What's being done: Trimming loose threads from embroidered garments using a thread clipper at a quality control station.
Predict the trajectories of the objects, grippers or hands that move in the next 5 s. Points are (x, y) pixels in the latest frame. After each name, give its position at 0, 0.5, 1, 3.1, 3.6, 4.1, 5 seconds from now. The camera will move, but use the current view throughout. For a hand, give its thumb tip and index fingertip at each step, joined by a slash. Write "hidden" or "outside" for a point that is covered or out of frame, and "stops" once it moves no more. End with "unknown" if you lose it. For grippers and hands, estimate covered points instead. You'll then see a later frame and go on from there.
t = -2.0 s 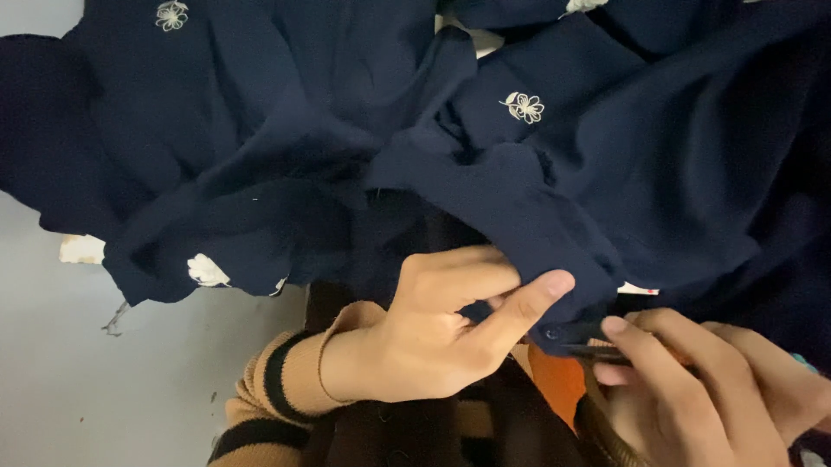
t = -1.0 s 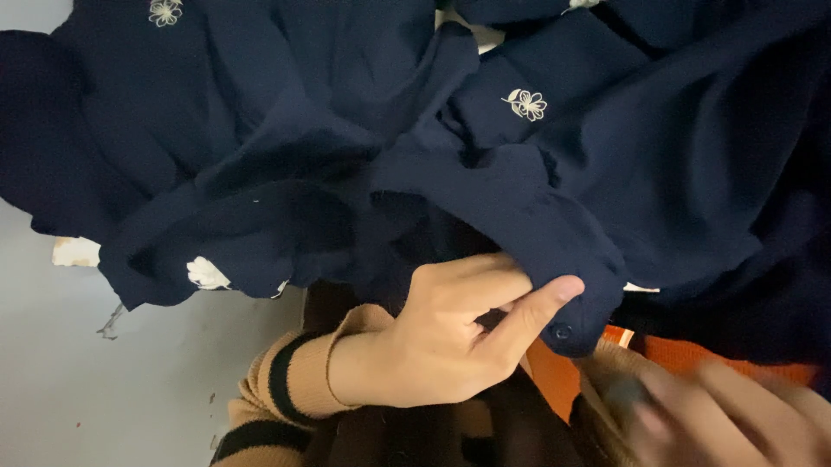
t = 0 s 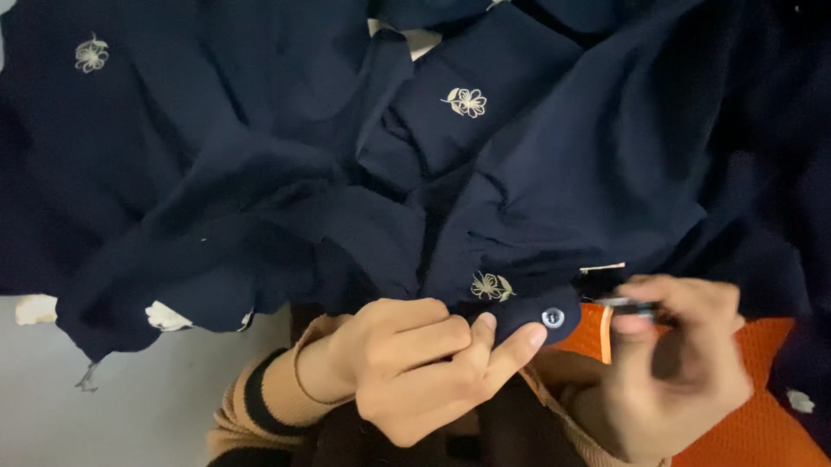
thread clipper with teal handle: (634, 307) (701, 313) (586, 300) hidden (293, 167) (337, 240) (483, 353)
navy shirt with white embroidered flowers: (441, 182) (437, 181) (434, 178) (351, 158) (247, 225) (192, 212) (237, 202)
left hand: (507, 353)/(527, 328) (515, 314)/(525, 299) (500, 284)/(506, 303) (132, 87)/(95, 31) (104, 127)/(146, 112) (179, 297)/(171, 250) (208, 294)/(174, 273)
right hand: (618, 312)/(620, 291) (662, 310)/(660, 272) (594, 304)/(599, 276) unknown

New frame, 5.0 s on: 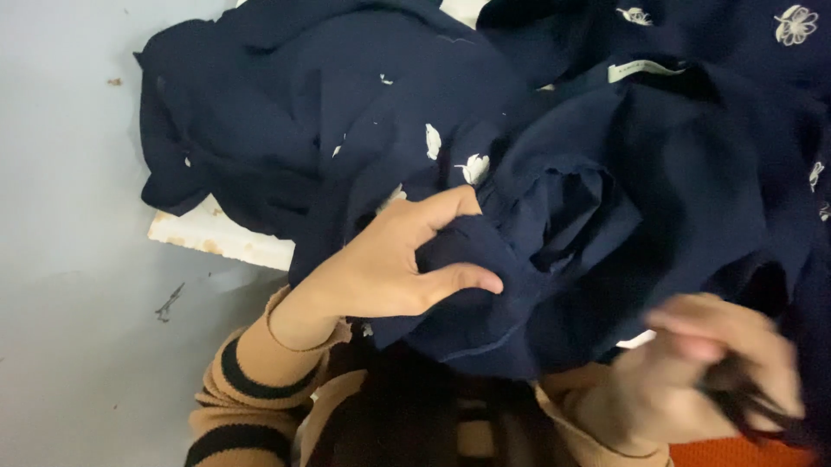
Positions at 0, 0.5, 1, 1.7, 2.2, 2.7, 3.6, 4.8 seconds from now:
thread clipper with teal handle: (740, 406) (711, 407) (686, 407) (635, 371) (587, 297) (714, 352) (679, 376) (560, 326)
navy shirt with white embroidered flowers: (571, 221) (566, 234) (557, 229) (555, 229) (549, 224) (553, 224) (547, 232) (506, 242)
left hand: (498, 284)/(470, 257) (478, 259)/(456, 259) (472, 245)/(444, 249) (491, 253)/(466, 257) (462, 237)/(467, 230) (461, 242)/(457, 244) (451, 247)/(446, 249) (409, 278)/(404, 302)
right hand: (709, 321)/(674, 334) (693, 406)/(711, 411) (607, 400)/(637, 364) (580, 330)/(575, 322) (584, 293)/(586, 280) (627, 364)/(667, 315) (641, 340)/(635, 338) (561, 326)/(546, 319)

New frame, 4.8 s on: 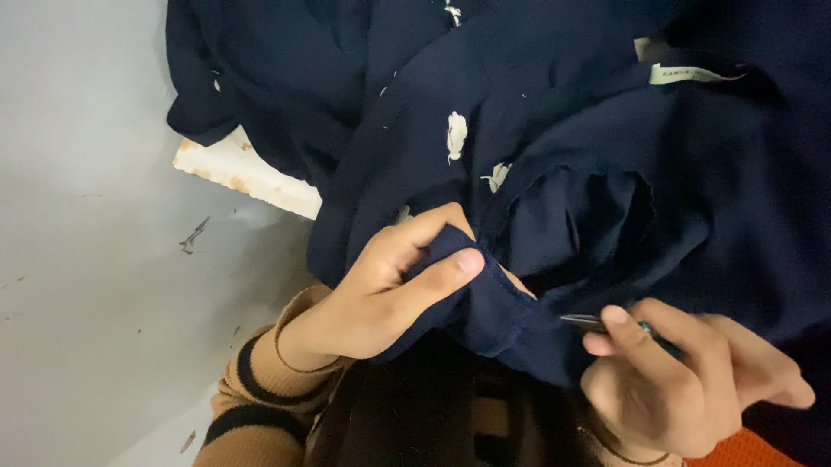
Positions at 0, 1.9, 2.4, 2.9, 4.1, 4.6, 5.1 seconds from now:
thread clipper with teal handle: (630, 328) outside outside outside outside (784, 354) (809, 357)
navy shirt with white embroidered flowers: (571, 221) (685, 180) (749, 50) (593, 142) (654, 208) (635, 197) (625, 201)
left hand: (479, 256)/(464, 281) (362, 69)/(368, 62) unknown
right hand: (633, 329)/(611, 316) outside outside outside (733, 345)/(759, 346) (751, 357)/(750, 326) (666, 361)/(726, 276)

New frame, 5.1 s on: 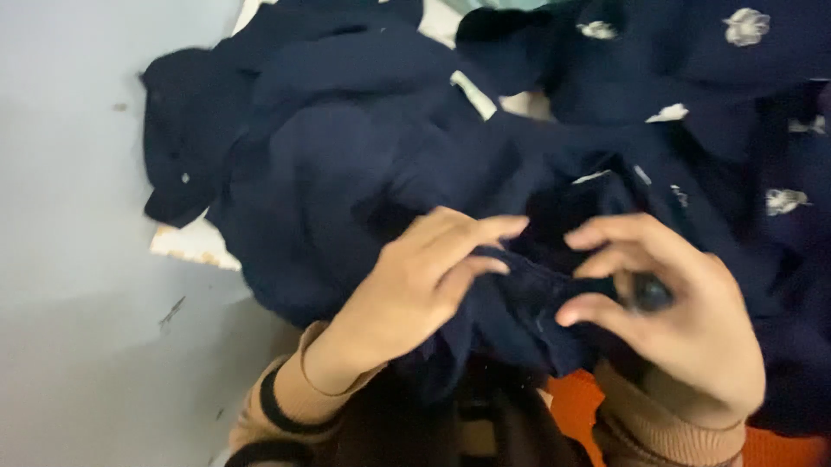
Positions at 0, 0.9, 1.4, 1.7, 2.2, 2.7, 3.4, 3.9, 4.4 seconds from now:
thread clipper with teal handle: (647, 291) (673, 410) (646, 310) (653, 311) (652, 382) (673, 334) (699, 386) (628, 374) (617, 360)
navy shirt with white embroidered flowers: (519, 208) (543, 217) (539, 221) (536, 218) stops
left hand: (505, 275)/(522, 234) (555, 293)/(507, 299) (540, 290)/(488, 296) (540, 294)/(493, 299) (552, 299)/(511, 303) (542, 287)/(493, 294) (533, 266)/(492, 280) (551, 296)/(504, 309) (541, 287)/(501, 300)
right hand: (562, 320)/(582, 244) (596, 379)/(608, 356) (640, 331)/(644, 286) (614, 334)/(618, 288) (586, 338)/(593, 317) (635, 353)/(642, 306) (633, 347)/(612, 346) (564, 316)/(591, 308) (551, 338)/(586, 319)

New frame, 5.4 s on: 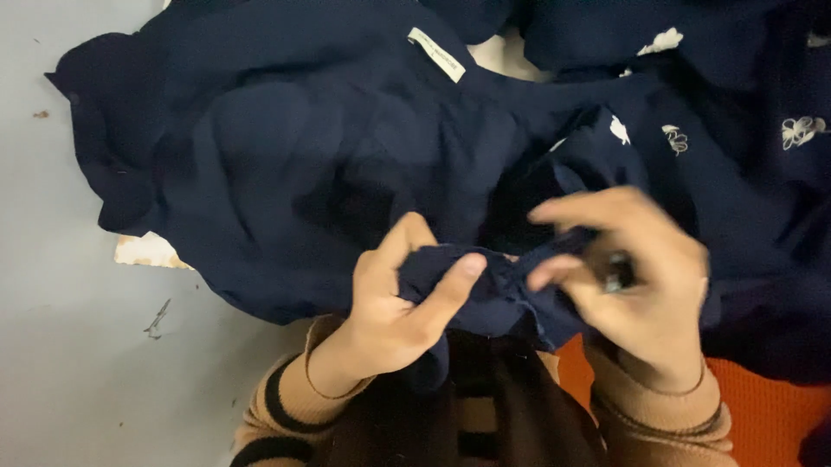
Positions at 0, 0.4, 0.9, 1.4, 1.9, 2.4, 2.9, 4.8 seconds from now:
thread clipper with teal handle: (615, 272) (555, 381) (613, 400) (613, 372) (617, 332) (660, 368) (601, 339) hidden
navy shirt with white embroidered flowers: (500, 188) (499, 192) (482, 198) (482, 198) (474, 198) (496, 208) (492, 210) (396, 144)
left hand: (474, 265)/(423, 287) (488, 267)/(425, 276) (489, 281)/(418, 307) (497, 296)/(439, 317) (487, 297)/(441, 317) (447, 349)/(461, 364) (447, 321)/(425, 336) outside/(70, 249)
right hand: (543, 264)/(560, 217) (515, 303)/(530, 303) (552, 336)/(567, 329) (527, 360)/(569, 325) (590, 347)/(603, 318) (638, 353)/(641, 304) (607, 314)/(610, 324) (653, 169)/(657, 154)

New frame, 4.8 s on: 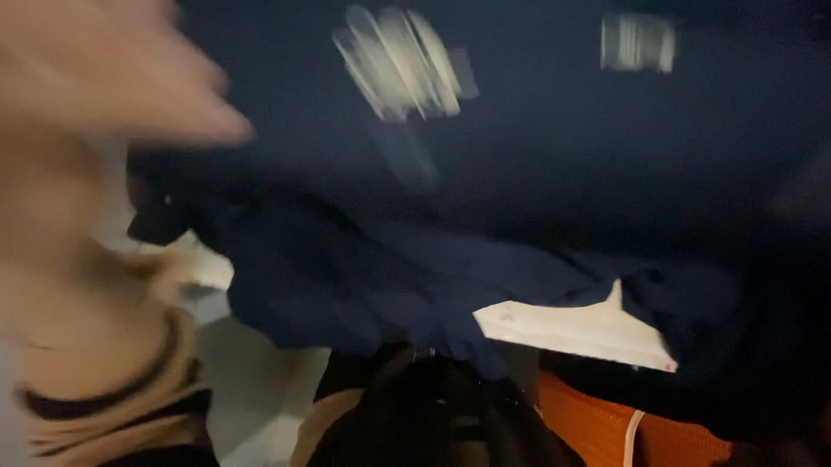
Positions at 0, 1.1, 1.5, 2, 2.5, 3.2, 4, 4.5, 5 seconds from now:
thread clipper with teal handle: hidden (741, 354) (676, 358) (678, 433) (793, 466) (665, 366) outside (641, 343) (789, 430)
navy shirt with white embroidered flowers: (493, 130) (595, 163) (601, 165) (613, 169) (594, 187) (599, 187) (610, 169) stops
left hand: (110, 178)/(237, 114) (553, 238)/(487, 258) (556, 233)/(574, 241) (603, 293)/(593, 287) (513, 308)/(570, 301) (569, 326)/(577, 305) (602, 296)/(603, 307) (602, 302)/(576, 330) (597, 299)/(578, 328)
right hand: (725, 240)/(734, 227) (707, 282)/(699, 291) (687, 375)/(710, 342) (612, 384)/(668, 364) (717, 386)/(719, 387) (695, 366)/(678, 354) (830, 362)/(804, 332) (669, 340)/(672, 333) (696, 400)/(706, 358)

